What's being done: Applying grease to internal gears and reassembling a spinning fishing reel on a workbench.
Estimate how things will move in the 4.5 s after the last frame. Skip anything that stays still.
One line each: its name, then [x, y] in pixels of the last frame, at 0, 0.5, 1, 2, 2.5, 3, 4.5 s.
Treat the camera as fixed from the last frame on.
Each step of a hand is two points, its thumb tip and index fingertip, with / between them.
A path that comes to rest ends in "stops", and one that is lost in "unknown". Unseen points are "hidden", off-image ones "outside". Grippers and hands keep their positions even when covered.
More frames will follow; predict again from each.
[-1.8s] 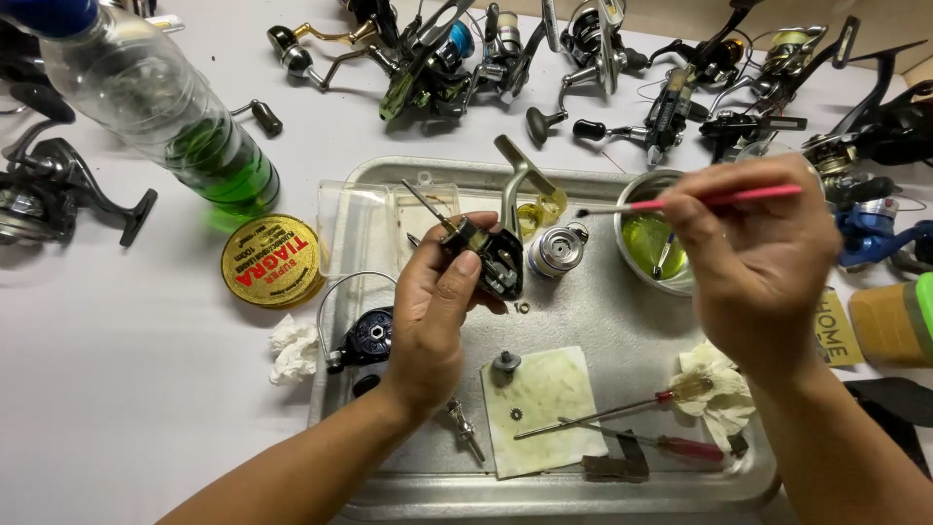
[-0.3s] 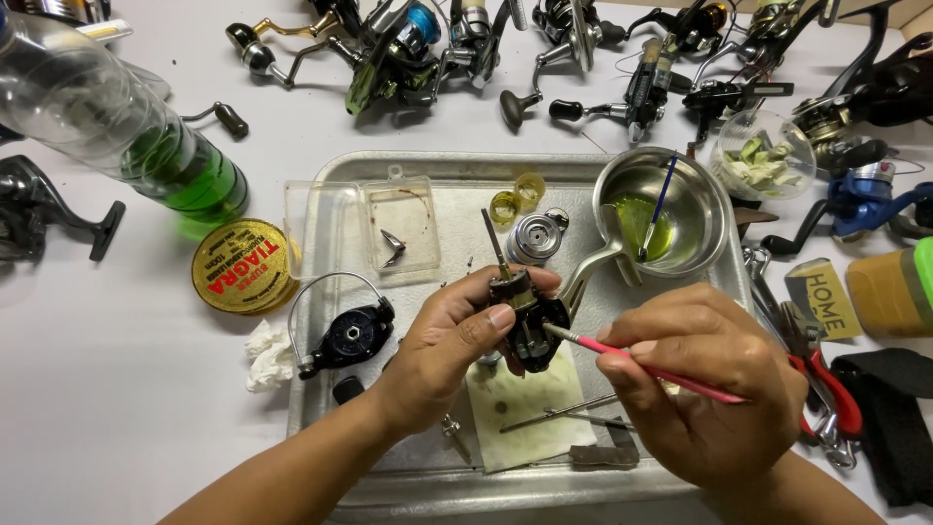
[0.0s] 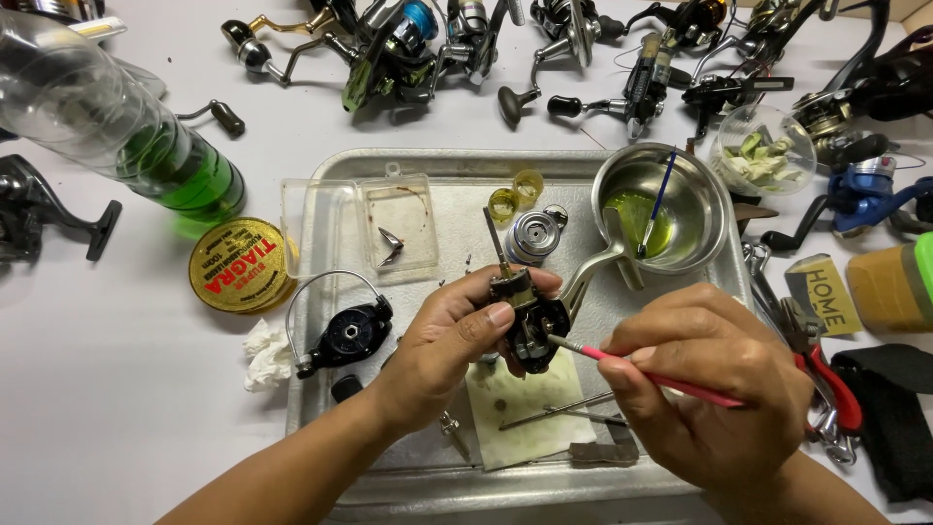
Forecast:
right hand: [611, 360]/[642, 368] [602, 376]/[621, 384] [607, 350]/[647, 354] [629, 364]/[658, 356] [618, 392]/[624, 388] [618, 372]/[625, 368] [621, 387]/[633, 384]

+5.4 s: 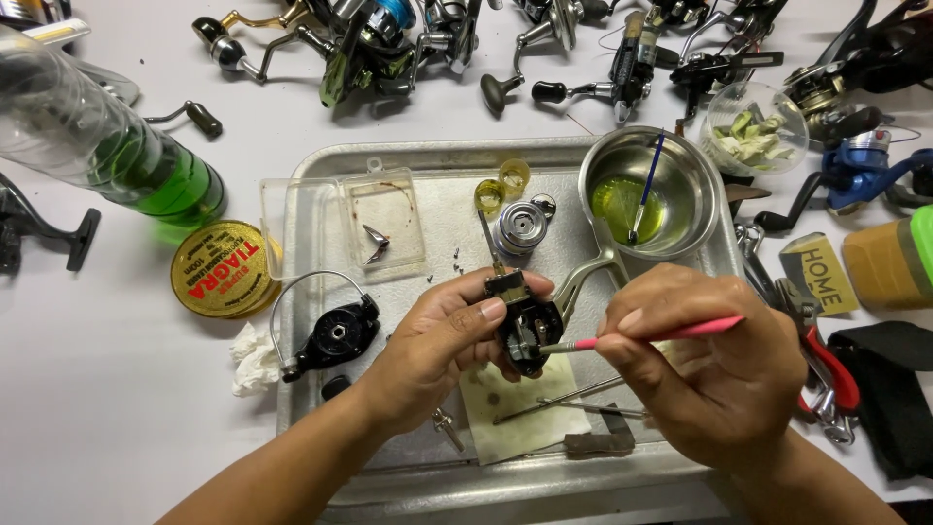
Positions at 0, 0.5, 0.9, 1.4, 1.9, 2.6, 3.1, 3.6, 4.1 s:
black spinning reel body with silver foot: [528, 324] [528, 324] [531, 321] [531, 321] [534, 318] [508, 295] [420, 254] [331, 241] [328, 247]
pink-handled brush: [639, 338] [623, 354] [626, 363] [638, 365] [628, 348] [803, 312] [832, 218] [522, 61] [402, 174]
left hand: [505, 306]/[547, 287] [505, 303]/[547, 290] [507, 307]/[545, 286] [513, 311]/[544, 285] [520, 319]/[548, 285] [480, 282]/[525, 256] [382, 265]/[405, 206] [299, 274]/[297, 218] [284, 280]/[300, 219]
right hand: [605, 343]/[636, 325] [586, 358]/[618, 344] [573, 354]/[616, 353] [589, 355]/[637, 350] [581, 338]/[627, 336] [791, 302]/[849, 300] [859, 211]/[834, 208] [518, 81]/[503, 24] [407, 189]/[387, 176]

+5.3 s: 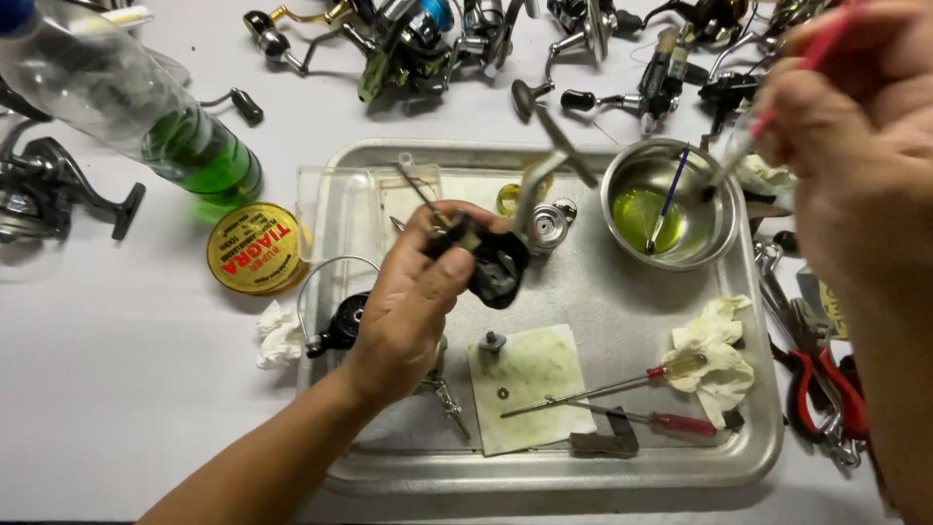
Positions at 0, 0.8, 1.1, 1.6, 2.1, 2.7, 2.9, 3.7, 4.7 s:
black spinning reel body with silver foot: [494, 262] [548, 356] [549, 350] [555, 346] stops
pink-handled brush: [784, 90] [790, 266] [798, 268] [798, 255] [792, 253] [674, 173] [600, 159] [539, 166] [545, 165]
round gray drive gear: [491, 344] [491, 344] [491, 344] [491, 344] [485, 356] [476, 238] [463, 254] [476, 258] [493, 265]
left hand: [462, 259]/[485, 227] [552, 373]/[555, 335] [548, 354]/[526, 308] [493, 381]/[508, 330] [488, 374]/[495, 339] [453, 228]/[456, 240] [433, 241]/[442, 252] [466, 262]/[478, 244] [476, 273]/[481, 260]
right hand: [786, 73]/[798, 46] [818, 249]/[818, 221] [820, 256]/[825, 232] [804, 253]/[814, 230] [822, 242]/[823, 226] [664, 180]/[689, 164] [580, 172]/[592, 155] [526, 176]/[530, 167] [528, 183]/[535, 168]

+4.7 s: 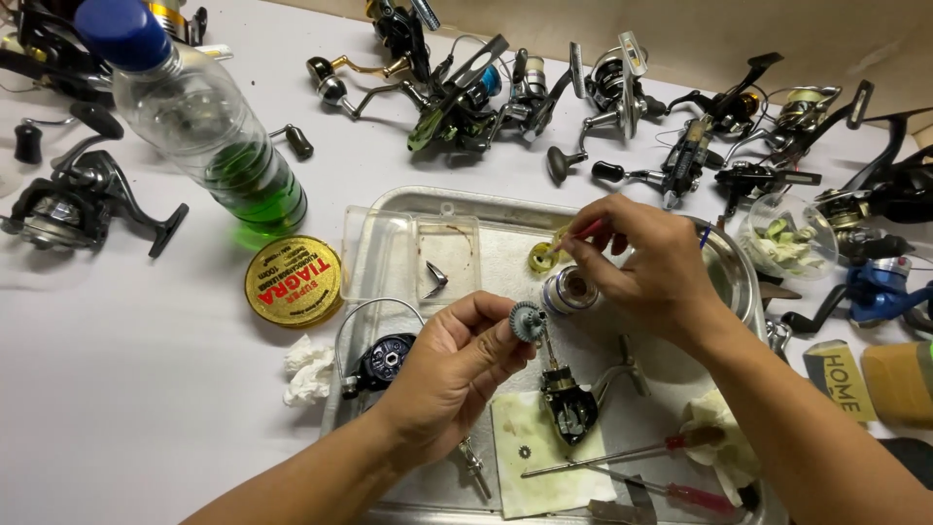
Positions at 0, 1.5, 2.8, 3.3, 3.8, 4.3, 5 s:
pink-handled brush: [583, 233] [748, 403] [725, 416] [723, 428] [707, 428] [706, 426] [613, 229]
round gray drive gear: [526, 322] [570, 394] [576, 424] [576, 431] [581, 431] [577, 420] [548, 356]
left hand: [515, 330]/[517, 317] [559, 396]/[552, 378] [569, 417]/[566, 407] [568, 420]/[572, 417] [576, 421]/[577, 426] [573, 411]/[572, 414] [537, 359]/[544, 345]
right hand: [566, 248]/[573, 235] [763, 406]/[791, 395] [729, 417]/[762, 410] [714, 431]/[757, 425] [699, 435]/[736, 426] [699, 430]/[734, 428] [595, 238]/[603, 234]

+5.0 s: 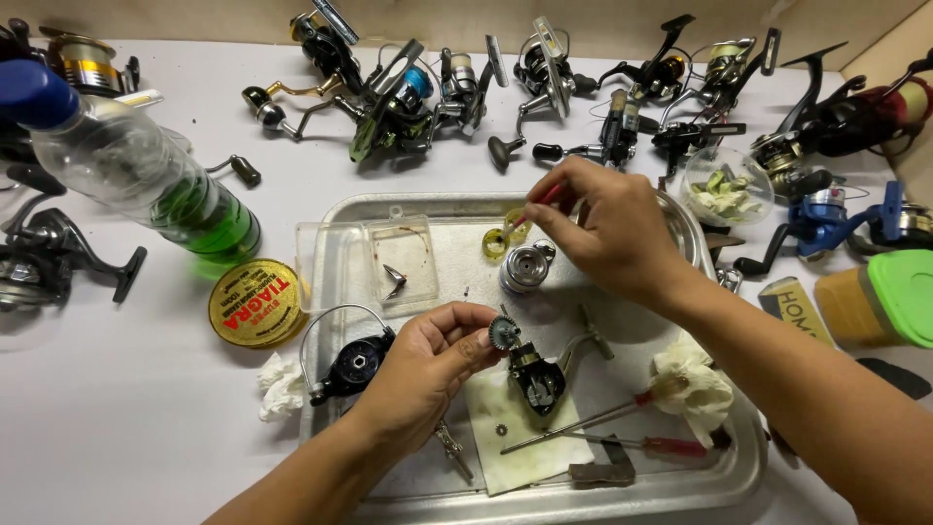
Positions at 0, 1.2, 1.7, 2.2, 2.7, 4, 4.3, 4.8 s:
pink-handled brush: [542, 203] [586, 346] [593, 353] [597, 329] [608, 328] [619, 342] [624, 341] [619, 366]
round gray drive gear: [503, 332] [499, 322] [500, 325] [500, 326] [504, 332] [516, 357] stops
left hand: [492, 336]/[498, 322] [488, 329]/[491, 319] [489, 329]/[491, 320] [489, 329]/[492, 320] [496, 334]/[496, 324] [506, 358]/[512, 350] stops
right hand: [527, 214]/[534, 209] [589, 359]/[600, 348] [598, 362]/[613, 351] [600, 330]/[618, 323] [613, 325]/[634, 324] [622, 344]/[646, 336] [625, 338]/[651, 336] [616, 369]/[640, 364]

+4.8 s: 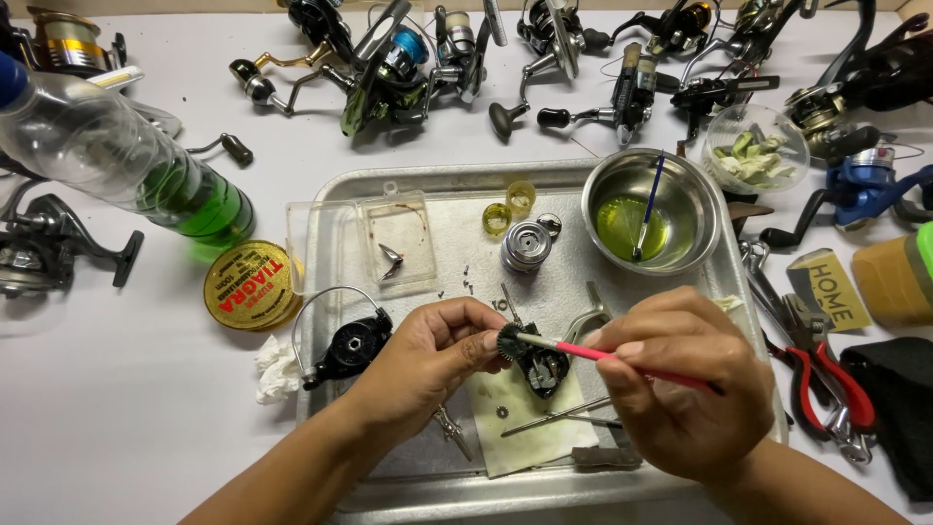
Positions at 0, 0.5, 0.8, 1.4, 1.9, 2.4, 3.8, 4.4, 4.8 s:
pink-handled brush: [612, 360] [638, 271] [559, 175] [517, 182] [539, 177] [632, 279] [637, 328] [632, 316] [573, 179]
right hand: [610, 363]/[636, 358] [652, 279]/[674, 274] [553, 182]/[558, 172] [501, 202]/[501, 192] [530, 179]/[538, 171] [659, 275]/[658, 263] [649, 335]/[663, 326] [643, 324]/[658, 312] [565, 178]/[574, 173]

